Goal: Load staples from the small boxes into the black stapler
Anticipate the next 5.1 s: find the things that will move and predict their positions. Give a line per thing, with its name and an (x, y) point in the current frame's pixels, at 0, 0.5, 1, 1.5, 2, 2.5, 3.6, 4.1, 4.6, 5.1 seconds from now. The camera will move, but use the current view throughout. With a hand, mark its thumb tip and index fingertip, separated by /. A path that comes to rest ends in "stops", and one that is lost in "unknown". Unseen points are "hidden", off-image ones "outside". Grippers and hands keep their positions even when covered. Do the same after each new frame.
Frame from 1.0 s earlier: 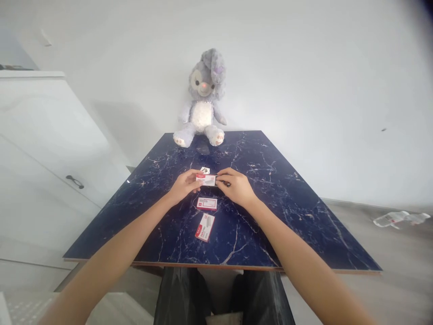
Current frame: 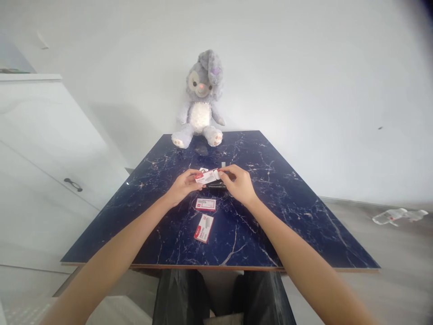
red and white staple box: (206, 177) (205, 178) (205, 178) (203, 181) (205, 182) (204, 185) (210, 194) stops
silver strip of staples: (223, 164) (219, 166) (219, 168) (213, 172) (214, 172) (231, 164) (234, 170) (230, 182) stops
left hand: (203, 186)/(201, 175) (204, 189)/(202, 176) (204, 188)/(202, 177) (208, 187)/(205, 181) (209, 190)/(208, 181) (206, 191)/(206, 186) (206, 191)/(210, 189) (207, 192)/(211, 190) (204, 186)/(207, 186) (201, 186)/(201, 176)
right hand: (222, 173)/(218, 173) (218, 176)/(214, 173) (219, 175)/(216, 176) (212, 184)/(206, 179) (213, 183)/(208, 178) (231, 165)/(235, 166) (233, 173)/(233, 168) (230, 185)/(227, 183) (228, 185)/(227, 181) (242, 182)/(243, 184)

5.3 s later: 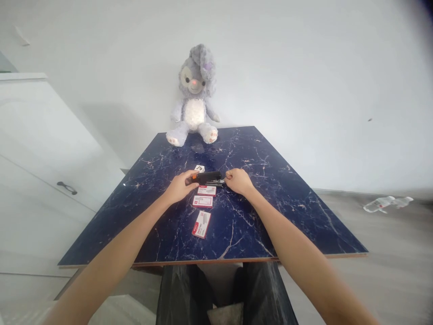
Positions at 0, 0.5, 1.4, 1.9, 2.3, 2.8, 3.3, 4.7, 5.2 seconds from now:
black stapler: (208, 178) (208, 179) (219, 181) (220, 183) (220, 178) (220, 181) stops
red and white staple box: (207, 190) (207, 190) (207, 190) (207, 190) (207, 190) (207, 190) (239, 227) (201, 190) (211, 198)
red and white staple box: (203, 200) (203, 200) (203, 200) (208, 205) (223, 201) (232, 216) (234, 222) (200, 184) (211, 192)
left hand: (198, 185)/(199, 173) (199, 185)/(198, 174) (215, 200)/(209, 196) (215, 206)/(205, 198) (224, 213)/(215, 203) (233, 234)/(235, 215) (232, 239)/(243, 216) (201, 194)/(209, 175) (212, 204)/(214, 177)
right hand: (229, 180)/(231, 183) (227, 181)/(224, 184) (233, 173)/(235, 176) (226, 169)/(230, 179) (225, 164)/(225, 172) (224, 164)/(224, 172) (224, 164)/(223, 174) stops

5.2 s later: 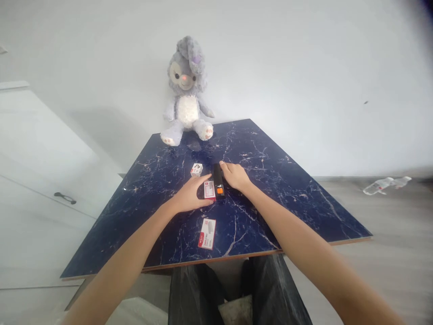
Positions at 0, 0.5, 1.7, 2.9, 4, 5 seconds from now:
black stapler: (219, 181) (218, 180) (218, 181) (219, 181) (219, 182) (263, 165)
red and white staple box: (207, 234) (207, 234) (210, 189) (210, 187) (208, 186) (255, 168)
small white box with black print: (197, 170) (197, 170) (197, 170) (209, 174) (208, 173) (252, 158)
left hand: (212, 201)/(212, 175) (209, 223)/(208, 209) (212, 193)/(209, 169) (209, 203)/(203, 169) (211, 201)/(195, 163) (258, 183)/(244, 152)
right hand: (222, 162)/(221, 173) (221, 162)/(221, 173) (221, 162)/(221, 173) (221, 160)/(222, 172) (226, 194)/(217, 163) (267, 182)/(265, 151)

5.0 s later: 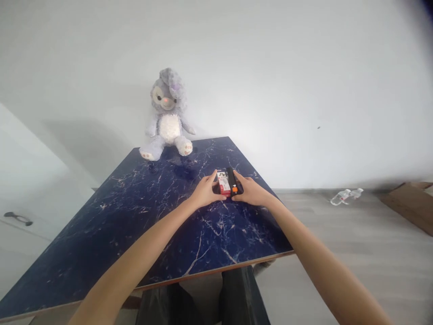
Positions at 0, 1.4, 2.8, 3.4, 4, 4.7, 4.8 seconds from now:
black stapler: (232, 181) (249, 169) stops
red and white staple box: (224, 185) (241, 172) stops
small white box with black print: (222, 175) (236, 166) stops
left hand: (226, 200)/(215, 170) (166, 178)/(168, 188) (150, 195)/(143, 191) (156, 194)/(149, 189) (156, 191)/(151, 186) (146, 185)/(136, 179) (146, 186)/(136, 179)
right hand: (233, 198)/(232, 169) (192, 180)/(197, 180) (204, 184)/(213, 177) (195, 192)/(205, 179) (194, 187)/(203, 175) (209, 178)/(217, 160) (210, 179)/(216, 160)

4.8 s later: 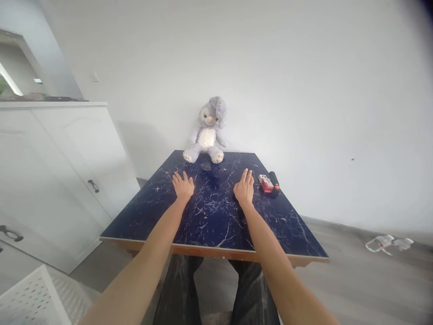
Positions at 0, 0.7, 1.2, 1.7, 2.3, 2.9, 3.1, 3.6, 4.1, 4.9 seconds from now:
black stapler: (275, 183) (275, 183) (275, 183) (267, 178) (243, 177) (188, 178) stops
red and white staple box: (267, 184) (267, 184) (267, 184) (259, 180) (237, 182) (180, 180) (178, 181) (178, 179) (177, 178) (171, 176)
small white box with black print: (262, 178) (262, 178) (262, 178) (256, 175) (233, 176) (185, 175) stops
left hand: (190, 178)/(182, 172) (191, 182)/(190, 180) (192, 182)/(192, 181) (194, 184)/(194, 182) (196, 179)/(196, 179) (167, 176)/(171, 174) (170, 179)/(171, 176) (177, 184)/(172, 175) (173, 181)/(173, 180) (166, 178)/(166, 174)
right hand: (240, 183)/(247, 169) (233, 187)/(232, 187) (275, 180)/(291, 180) (269, 179)/(270, 180) (244, 179)/(246, 177) (189, 179)/(194, 175) (193, 179)/(196, 170) (204, 180)/(205, 172) (199, 183)/(197, 176) (199, 182)/(199, 172)

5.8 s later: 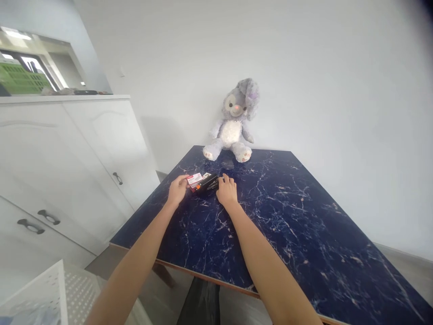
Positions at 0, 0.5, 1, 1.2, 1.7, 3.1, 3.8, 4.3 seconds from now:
red and white staple box: (194, 179) (198, 180) (198, 177) (199, 178) (199, 176) (209, 185) stops
left hand: (186, 180)/(190, 177) (192, 185)/(194, 177) (194, 183)/(194, 178) (195, 183)/(194, 178) (193, 179)/(193, 178) (204, 184)/(202, 181) stops
right hand: (222, 188)/(219, 179) (221, 187)/(221, 176) (225, 183)/(223, 174) (220, 184)/(219, 182) (218, 186)/(219, 188) (219, 183)/(222, 184) stops

